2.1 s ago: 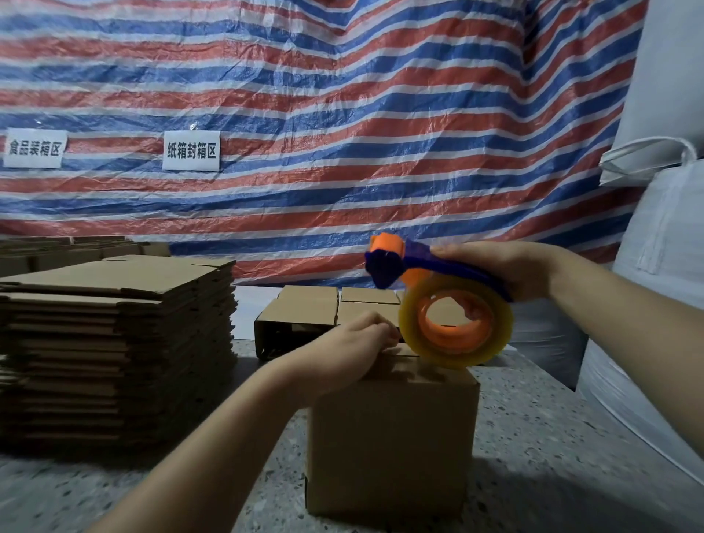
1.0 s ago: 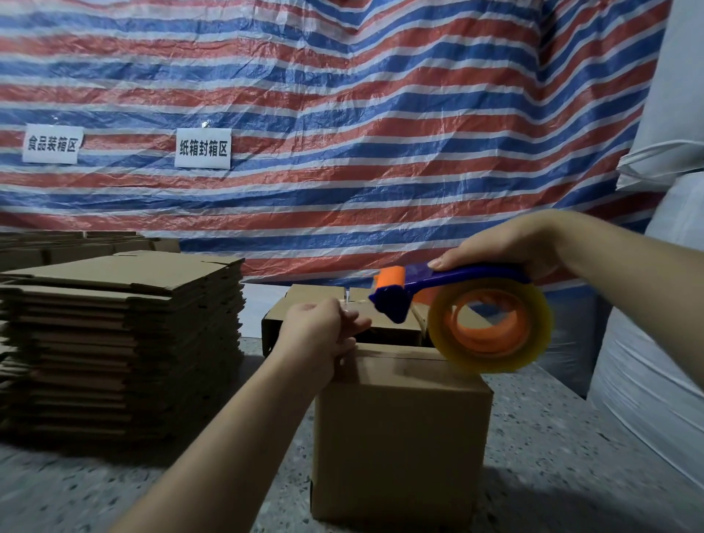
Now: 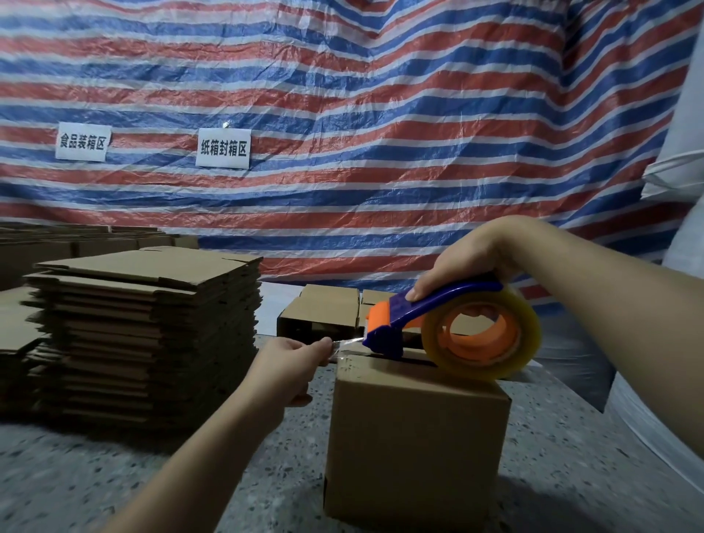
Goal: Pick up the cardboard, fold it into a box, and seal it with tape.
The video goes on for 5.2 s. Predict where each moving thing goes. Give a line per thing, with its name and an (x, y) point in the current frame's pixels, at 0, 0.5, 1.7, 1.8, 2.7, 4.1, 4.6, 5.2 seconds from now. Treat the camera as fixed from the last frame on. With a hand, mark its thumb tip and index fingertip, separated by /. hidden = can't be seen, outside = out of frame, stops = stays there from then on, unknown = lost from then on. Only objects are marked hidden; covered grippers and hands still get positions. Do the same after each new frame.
blue and orange tape dispenser: (462, 323) (458, 329) (465, 325) (487, 325) (535, 330) (610, 367) (674, 364) (606, 432)
left hand: (329, 334)/(326, 362) (336, 345)/(337, 378) (353, 336)/(354, 365) (353, 336)/(354, 365) (428, 397)/(397, 355) (517, 410)/(459, 353) (521, 415)/(479, 359) (519, 420)/(492, 361)
right hand: (408, 299)/(433, 315) (407, 299)/(434, 318) (416, 303)/(446, 316) (438, 306)/(466, 317) (479, 314)/(500, 322) (546, 347)/(555, 359) (595, 351)/(605, 361) (544, 431)/(568, 408)

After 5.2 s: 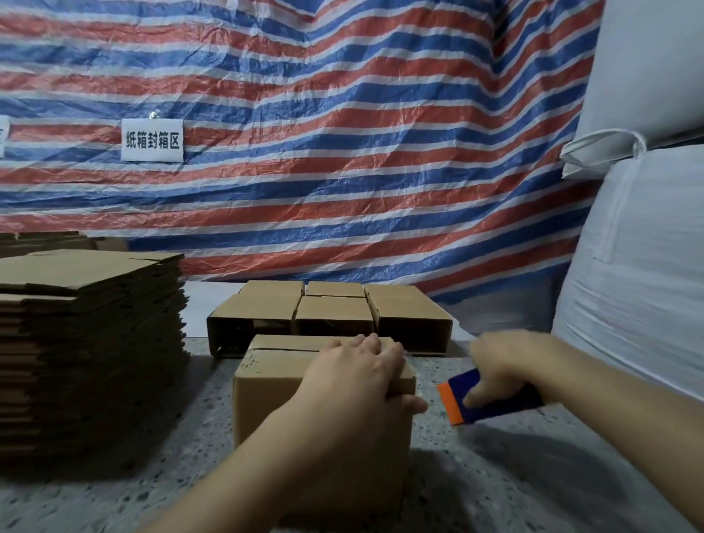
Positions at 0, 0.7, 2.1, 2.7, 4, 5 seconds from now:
blue and orange tape dispenser: (500, 396) (477, 415) stops
small brown cardboard box: (324, 426) (322, 424) (324, 426) (325, 425) (290, 230) (275, 272)
left hand: (424, 395)/(404, 340) (425, 397)/(410, 335) (426, 395)/(406, 352) (260, 338)/(236, 308) (244, 209)/(245, 212) (244, 253)/(234, 258)
right hand: (461, 401)/(484, 377) (441, 330)/(459, 376) (406, 400)/(391, 420) (372, 398)/(393, 345) (330, 219)/(335, 230) (296, 250)/(306, 265)

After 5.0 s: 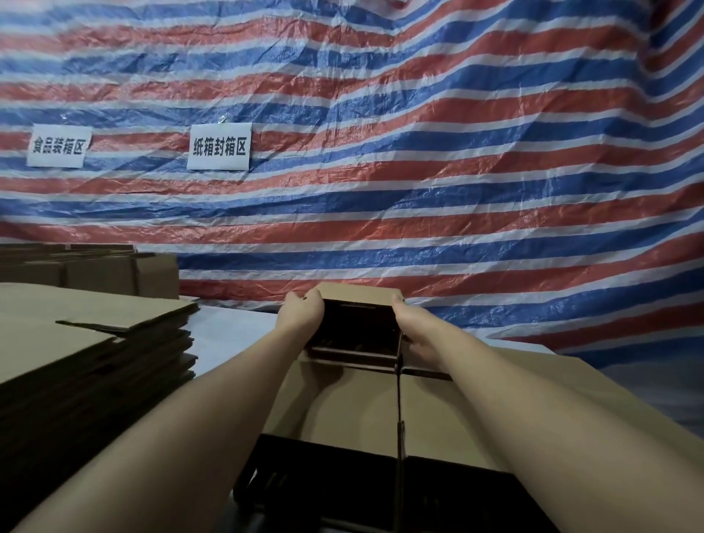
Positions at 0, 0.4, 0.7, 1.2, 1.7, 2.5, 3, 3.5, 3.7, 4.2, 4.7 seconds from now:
small brown cardboard box: (355, 324) (357, 342) stops
brown cardboard box with printed flaps: (60, 324) (60, 324) (60, 324) (60, 324) (31, 323) (447, 272) (520, 490) outside outside outside outside
left hand: (310, 290)/(294, 295) (355, 249)/(353, 257) (402, 267)/(424, 368) unknown
right hand: (392, 290)/(402, 312) (427, 263)/(415, 288) (548, 316)/(539, 386) unknown

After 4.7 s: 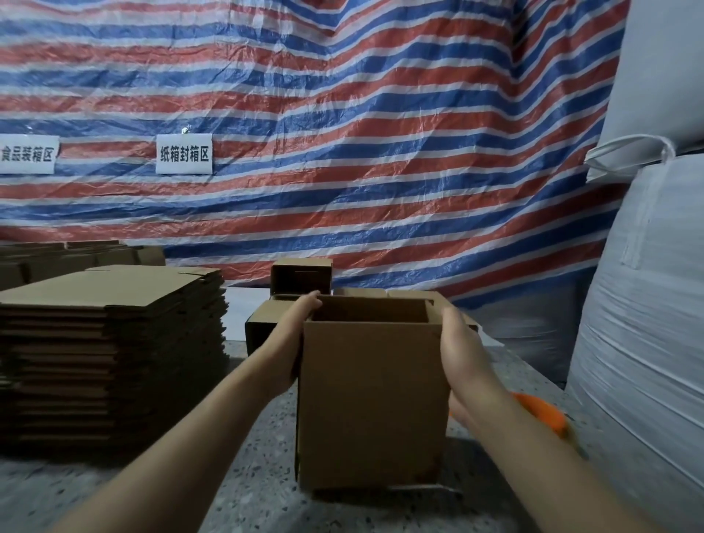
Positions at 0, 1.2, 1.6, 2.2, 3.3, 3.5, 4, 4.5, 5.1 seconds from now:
brown cardboard box with printed flaps: (373, 396) (377, 406) (377, 407) (378, 409) (375, 410) (370, 410) (372, 415) (375, 416) (373, 422)
left hand: (320, 301)/(334, 316) (332, 337)/(343, 348) (334, 346)/(343, 364) (330, 349)/(337, 346) (319, 329)/(332, 335) (319, 329)/(330, 343) (318, 342)/(311, 311) (325, 342)/(327, 304) (335, 334)/(338, 342)
right hand: (441, 304)/(413, 327) (465, 323)/(413, 343) (465, 323)/(413, 344) (449, 329)/(419, 362) (457, 321)/(428, 320) (420, 342)/(413, 329) (418, 351)/(436, 318) (417, 359)/(413, 329) (425, 354)/(415, 349)

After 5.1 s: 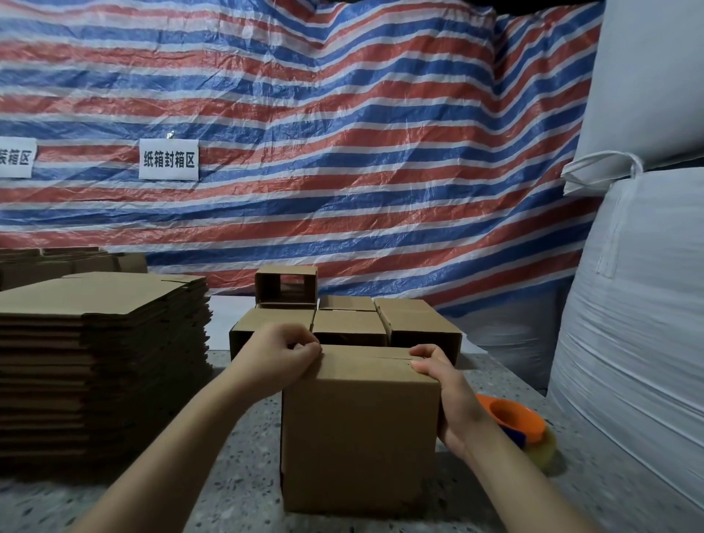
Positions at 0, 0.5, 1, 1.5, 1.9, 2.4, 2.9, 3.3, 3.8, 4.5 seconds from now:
blue and orange tape dispenser: (515, 429) (515, 429) (481, 418) (460, 292) (395, 310) (390, 312) (401, 313) (421, 319) (402, 320) (392, 324)
left hand: (322, 340)/(325, 348) (386, 359)/(387, 344) (385, 356)/(390, 342) (364, 330)/(373, 337) (301, 275)/(340, 321) (323, 304)/(337, 310) (307, 315)/(319, 319) (293, 314)/(302, 319) (284, 339)/(286, 358) (295, 363)/(296, 397)
right hand: (411, 360)/(401, 355) (419, 342)/(401, 346) (459, 423)/(488, 431) (452, 251)/(447, 280) (377, 263)/(383, 285) (369, 265)/(380, 291) (373, 270)/(393, 294) (386, 284)/(405, 303) (359, 300)/(392, 313) (353, 307)/(383, 317)

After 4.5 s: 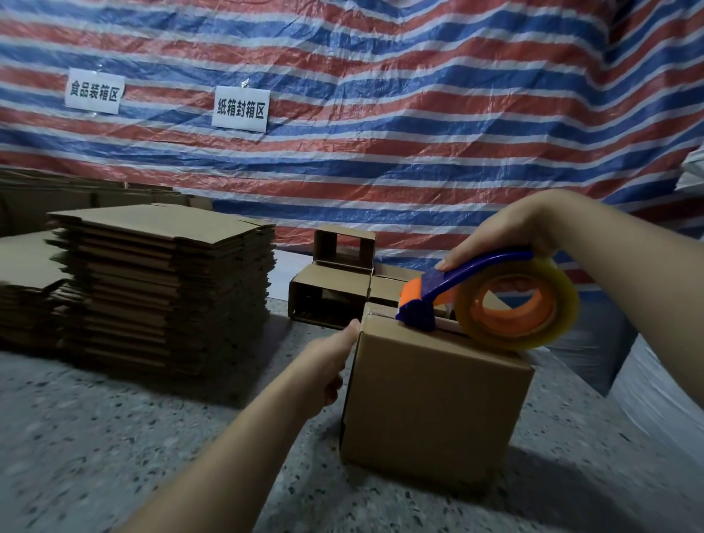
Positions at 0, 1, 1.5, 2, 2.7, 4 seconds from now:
blue and orange tape dispenser: (495, 296) (559, 322) (562, 323) (606, 331) (647, 344) (555, 421)
left hand: (362, 321)/(356, 356) (376, 305)/(371, 326) (466, 344)/(433, 334) (506, 351)/(449, 321) (538, 381)/(509, 319) (536, 385)/(507, 338)
right hand: (440, 273)/(464, 290) (499, 298)/(524, 313) (509, 292)/(512, 299) (541, 304)/(563, 321) (587, 320)/(608, 336) (521, 411)/(560, 434)

